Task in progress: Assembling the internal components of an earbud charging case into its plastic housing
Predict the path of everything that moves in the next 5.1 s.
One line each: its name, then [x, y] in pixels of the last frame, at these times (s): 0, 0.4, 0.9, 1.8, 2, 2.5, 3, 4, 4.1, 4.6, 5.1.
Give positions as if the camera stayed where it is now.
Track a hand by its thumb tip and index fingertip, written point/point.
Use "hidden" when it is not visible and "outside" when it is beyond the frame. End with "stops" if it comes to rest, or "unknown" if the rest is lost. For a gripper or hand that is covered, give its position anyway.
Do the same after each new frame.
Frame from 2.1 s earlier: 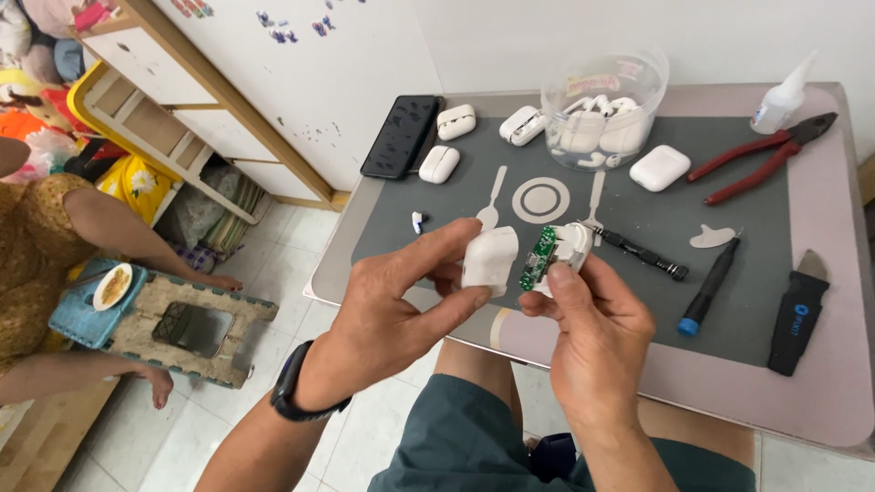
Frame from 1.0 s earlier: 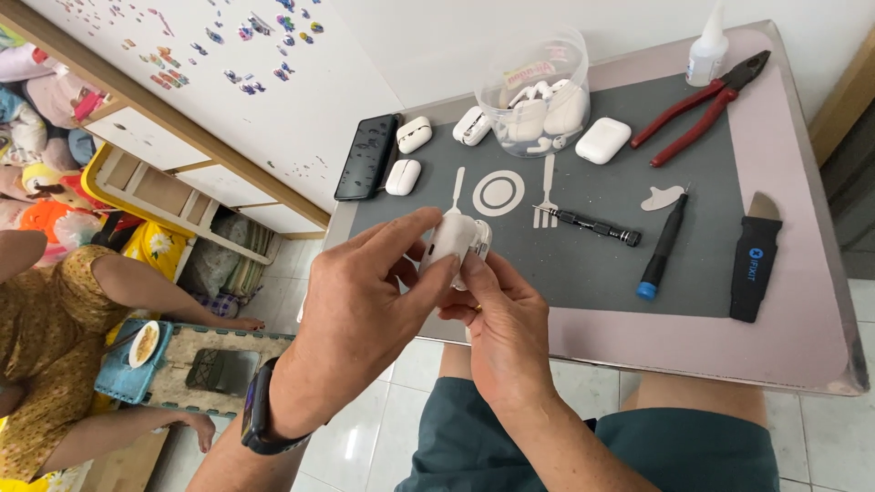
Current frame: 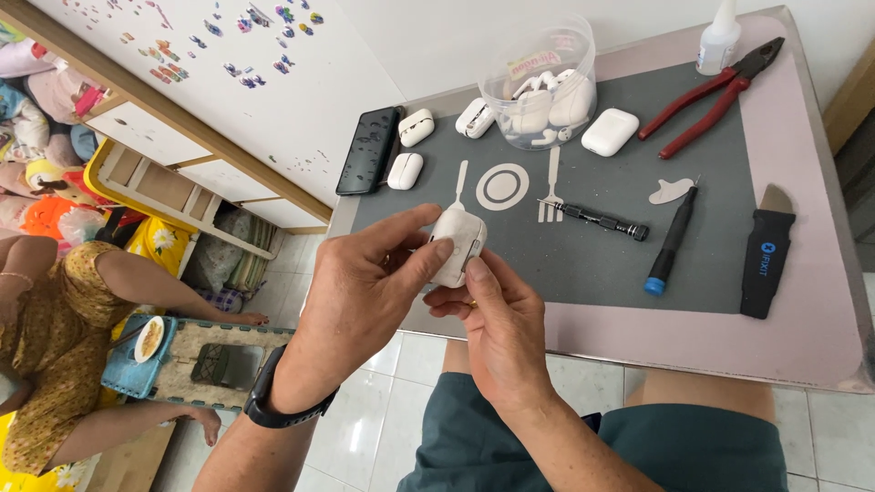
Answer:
white earbud charging case housing: [455, 246] [468, 244] [471, 279] [488, 305] [486, 301] [491, 271] [487, 281] [487, 287] [487, 289] [491, 300] [482, 292]
left hand: [442, 246]/[452, 218] [449, 265]/[449, 209] [467, 313]/[469, 242] [482, 322]/[482, 273] [480, 320]/[481, 277] [464, 262]/[490, 255] [467, 271]/[464, 304] [455, 290]/[469, 289] [461, 286]/[458, 303] [455, 308]/[460, 288] [430, 264]/[440, 292]
right hand: [475, 265]/[450, 246] [468, 275]/[451, 249] [483, 317]/[491, 230] [505, 314]/[512, 293] [504, 309]/[513, 292] [509, 261]/[504, 266] [499, 289]/[498, 274] [506, 303]/[507, 274] [506, 312]/[507, 278] [513, 321]/[518, 283] [508, 316]/[515, 298]

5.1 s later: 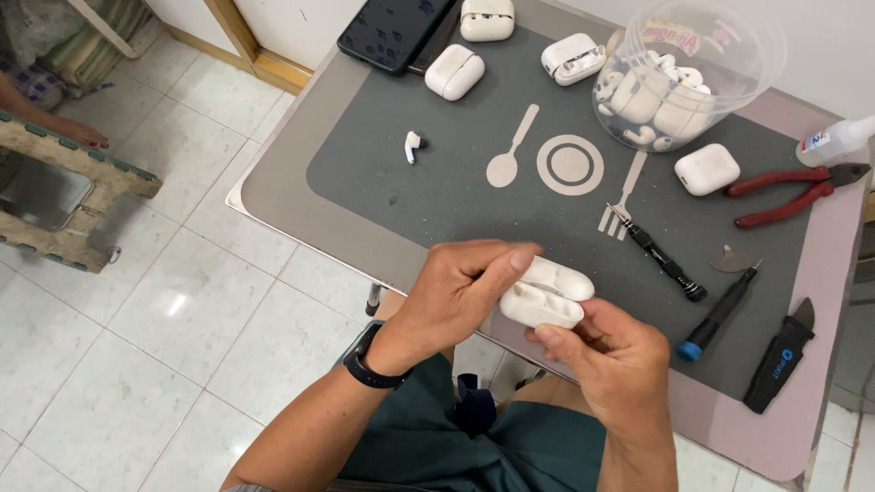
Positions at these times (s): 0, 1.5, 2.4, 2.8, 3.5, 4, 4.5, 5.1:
white earbud charging case housing: [543, 301] [553, 313] [564, 311] [557, 309] [553, 309] [559, 309] [568, 308] [554, 317]
white earbud with blue light: [412, 145] [546, 309] [538, 293] [535, 291] [532, 305] [534, 299] [530, 302] [526, 306]
left hand: [526, 255]/[508, 287] [557, 333]/[564, 300] [553, 347]/[570, 274] [549, 345]/[559, 271] [538, 336]/[550, 299] [542, 336]/[564, 263] [550, 330]/[582, 256] [544, 277]/[561, 268]
right hand: [542, 329]/[548, 306] [544, 345]/[561, 298] [573, 327]/[561, 299] [571, 323]/[556, 300] [560, 333]/[564, 288] [557, 336]/[563, 292] [568, 331]/[558, 298] [554, 342]/[555, 293]

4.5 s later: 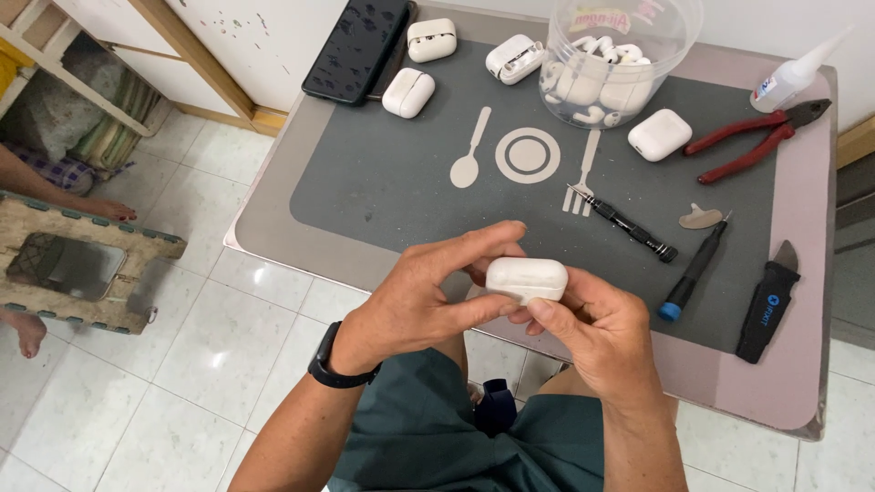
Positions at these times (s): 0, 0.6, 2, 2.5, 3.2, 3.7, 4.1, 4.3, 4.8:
white earbud charging case housing: [526, 282] [518, 292] [545, 272] [541, 265] [531, 272] [532, 277] [534, 279] [531, 279] [533, 264]
white earbud with blue light: [501, 284] [497, 288] [428, 214] stops
left hand: [510, 303]/[520, 229] [494, 255]/[513, 246] [543, 297]/[543, 232] [538, 303]/[539, 239] [517, 280]/[536, 247] [515, 286]/[543, 252] [512, 272]/[542, 252] [509, 262]/[539, 253] [521, 277]/[536, 244]
right hand: [534, 304]/[525, 276] [525, 316]/[523, 272] [557, 286]/[546, 270] [561, 268]/[543, 273] [551, 274]/[534, 257] [551, 287]/[549, 258] [561, 275]/[545, 271] [565, 267]/[542, 270] [562, 278]/[555, 247]

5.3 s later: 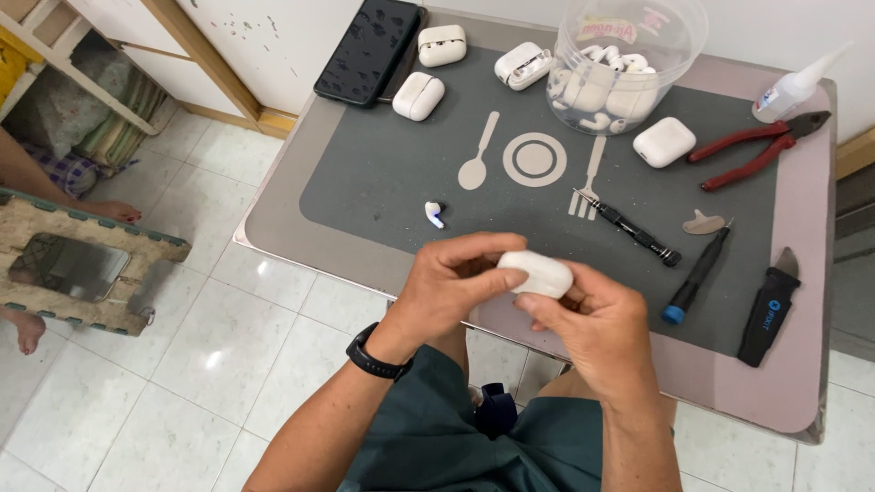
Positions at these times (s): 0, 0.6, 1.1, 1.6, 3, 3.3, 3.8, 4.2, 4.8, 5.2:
white earbud charging case housing: [535, 275] [530, 272] [554, 270] [549, 278] [552, 286] [548, 280] [547, 281] [543, 284] [534, 281] [529, 279]
white earbud with blue light: [433, 213] [433, 213] [442, 214] [451, 215] [534, 278] [532, 274] [529, 279] [524, 281] [516, 283] [512, 278]
left hand: [519, 276]/[523, 245] [514, 272]/[529, 240] [445, 196]/[453, 193] [453, 219]/[460, 211] [541, 313]/[543, 261] [531, 298]/[538, 265] [530, 301]/[536, 275] [523, 302]/[534, 263] [521, 300]/[529, 282] [500, 284]/[510, 276]
right hand: [521, 301]/[531, 262] [526, 294]/[528, 270] [549, 292]/[549, 274] [541, 304]/[551, 272] [541, 316]/[551, 274] [544, 303]/[543, 273] [543, 302]/[542, 267] [537, 308]/[546, 265] [537, 307]/[553, 262] [529, 311]/[545, 265]

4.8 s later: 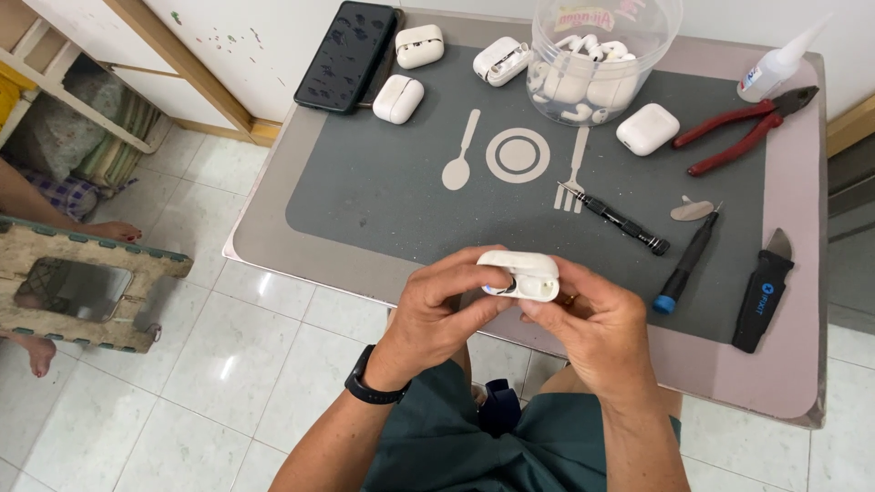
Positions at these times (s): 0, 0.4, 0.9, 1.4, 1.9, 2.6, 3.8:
white earbud with blue light: [500, 284] [496, 279] [498, 282] [500, 273] [503, 265] [497, 274] [501, 268]
left hand: [507, 300]/[512, 282] [485, 286]/[493, 277] [448, 293]/[466, 299] [475, 289]/[500, 289] [517, 158]/[512, 171] [677, 125]/[601, 109] outside/[626, 23]
right hand: [527, 305]/[540, 260] [519, 311]/[533, 263] [514, 309]/[529, 259] [522, 303]/[521, 267] [533, 293]/[526, 263] [529, 301]/[516, 273] [534, 294]/[522, 263]

